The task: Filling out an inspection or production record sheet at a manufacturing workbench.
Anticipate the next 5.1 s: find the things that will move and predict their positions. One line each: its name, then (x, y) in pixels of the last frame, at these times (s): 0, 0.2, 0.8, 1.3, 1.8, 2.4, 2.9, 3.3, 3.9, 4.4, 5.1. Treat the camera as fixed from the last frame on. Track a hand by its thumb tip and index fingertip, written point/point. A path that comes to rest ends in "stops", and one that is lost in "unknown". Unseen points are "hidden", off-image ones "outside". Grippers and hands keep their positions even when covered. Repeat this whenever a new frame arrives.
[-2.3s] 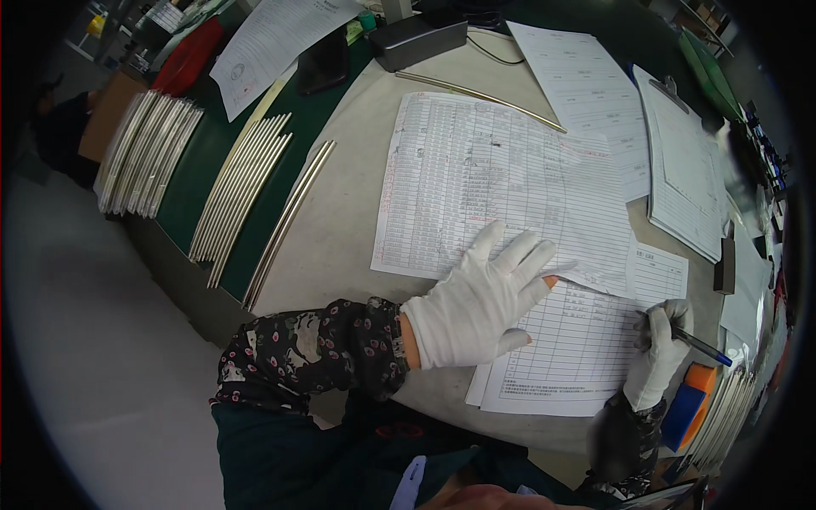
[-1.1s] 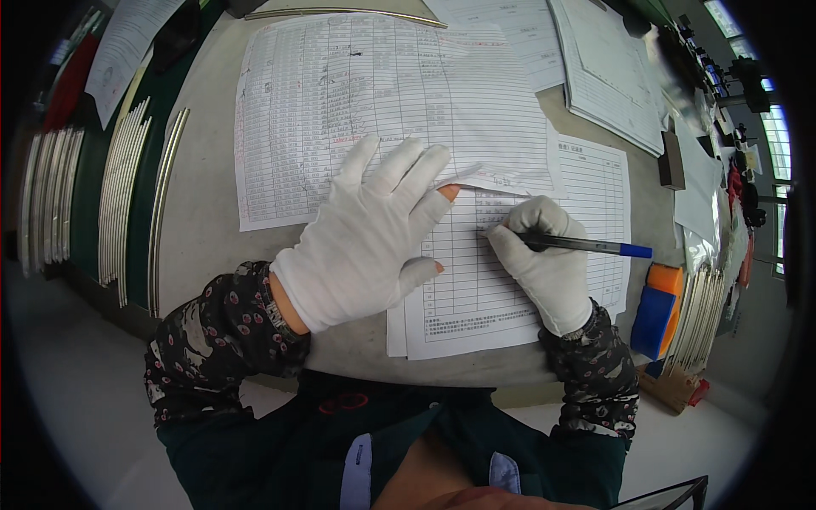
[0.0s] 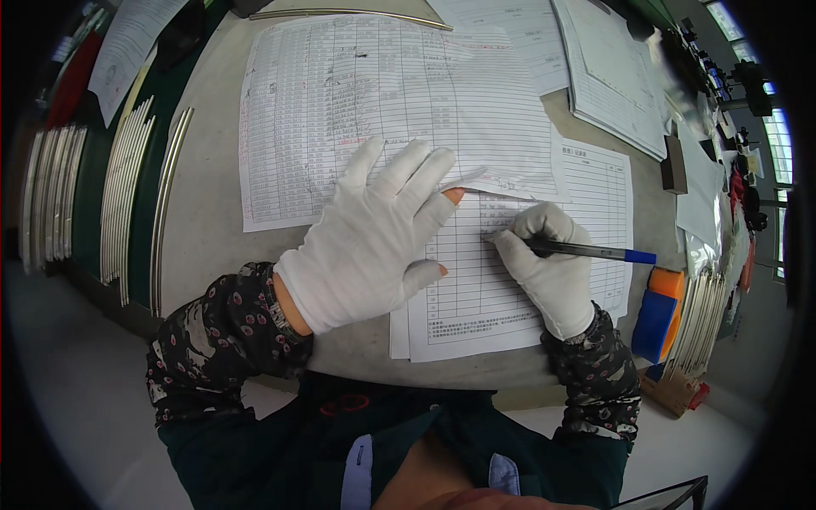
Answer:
black pen with blue cap: (574, 249) (576, 249) (577, 249) (583, 249) (580, 250) (584, 249) stops
right hand: (498, 235)/(519, 246) (500, 235)/(521, 246) (501, 233)/(520, 243) (510, 233)/(531, 247) (507, 235)/(526, 245) (513, 232)/(531, 244) (528, 241)/(548, 251) unknown

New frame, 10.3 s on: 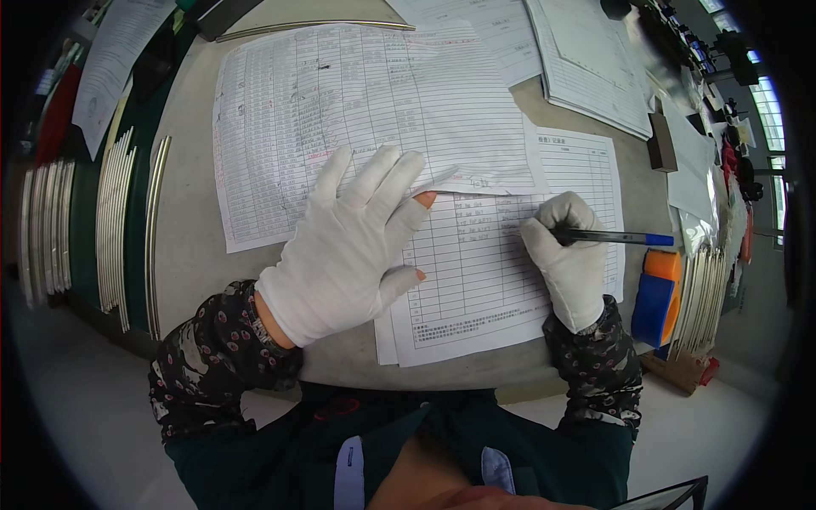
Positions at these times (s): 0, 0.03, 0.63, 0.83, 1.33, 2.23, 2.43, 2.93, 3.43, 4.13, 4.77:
black pen with blue cap: (597, 236) (599, 235) (588, 238) (589, 238) (591, 237) (592, 234) (594, 235) (595, 234) (596, 234) (609, 224) (619, 226)
left hand: (410, 277)/(423, 200) (409, 276)/(423, 199) (405, 277)/(430, 195) (405, 278)/(433, 192) (405, 277)/(439, 190) (404, 276)/(427, 195) (407, 277)/(427, 196) (413, 277)/(422, 196) (414, 276)/(424, 195) (417, 277)/(436, 188) (428, 277)/(431, 206)

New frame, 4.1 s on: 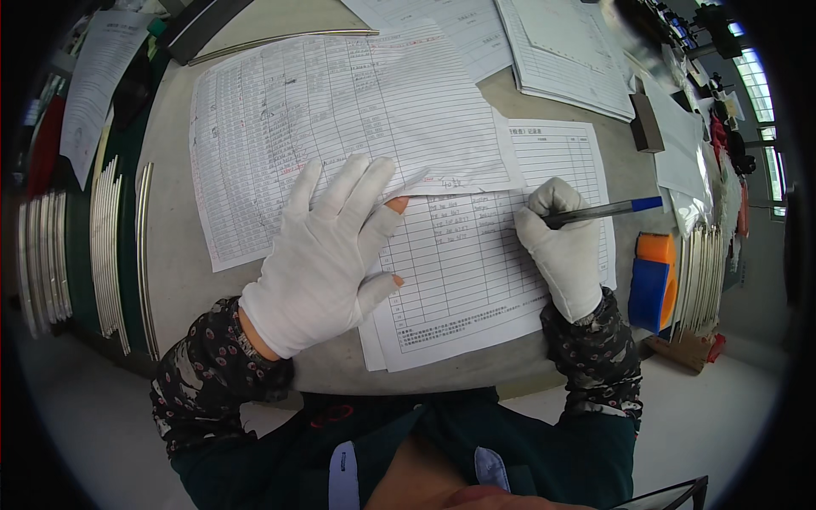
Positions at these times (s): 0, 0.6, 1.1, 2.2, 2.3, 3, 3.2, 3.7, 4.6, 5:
left hand: (398, 283)/(408, 192) (410, 281)/(405, 210) (410, 287)/(405, 214) (410, 286)/(394, 224) (408, 288)/(395, 224) (407, 286)/(394, 225) (405, 287)/(393, 223) (407, 283)/(394, 216) (407, 285)/(389, 219) (410, 285)/(386, 222)
right hand: (520, 216)/(536, 225) (535, 210)/(554, 222) stops

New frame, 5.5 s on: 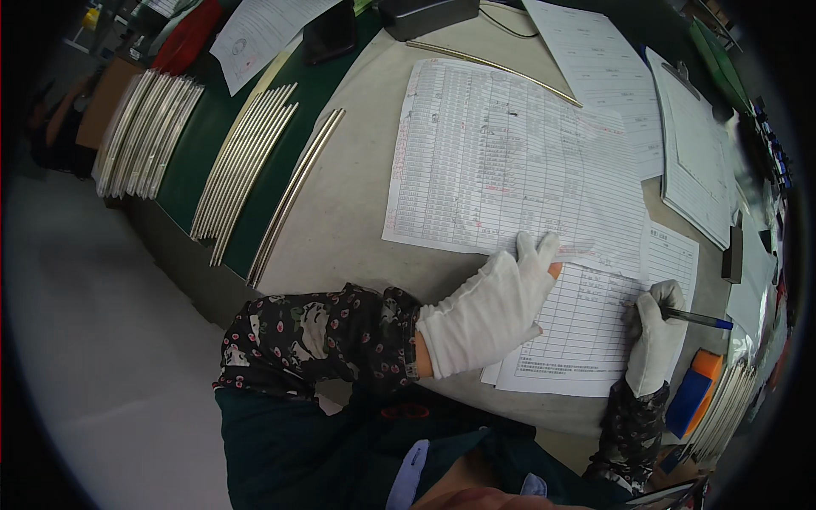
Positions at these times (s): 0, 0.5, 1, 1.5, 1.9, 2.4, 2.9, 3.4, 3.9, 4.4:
black pen with blue cap: (685, 315) (684, 316) (684, 315) (684, 315) (684, 316) (668, 321) (645, 318) stops
right hand: (643, 296)/(651, 311) (643, 296)/(650, 310) (642, 296)/(651, 310) (642, 297)/(651, 309) (644, 297)/(651, 309) (614, 298)/(629, 310) (589, 298)/(603, 310) stops

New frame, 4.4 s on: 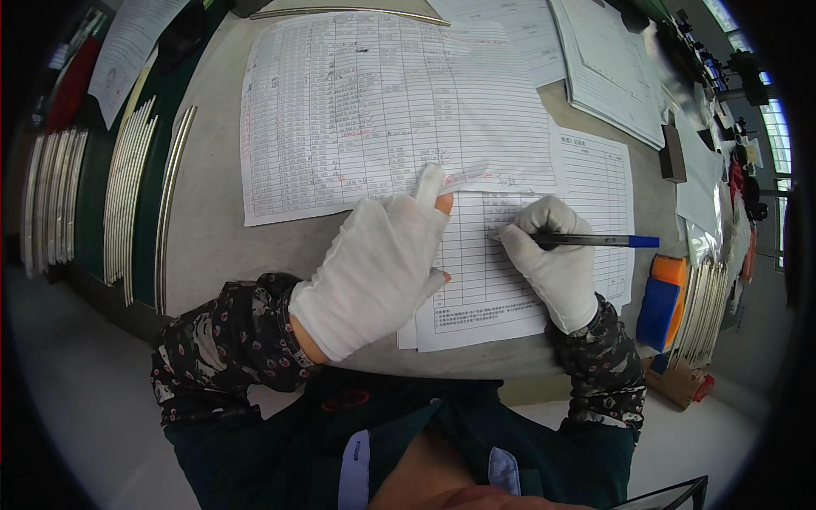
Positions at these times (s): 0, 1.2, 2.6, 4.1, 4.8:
right hand: (501, 231)/(525, 242) (510, 229)/(529, 239) (516, 230)/(537, 240) stops

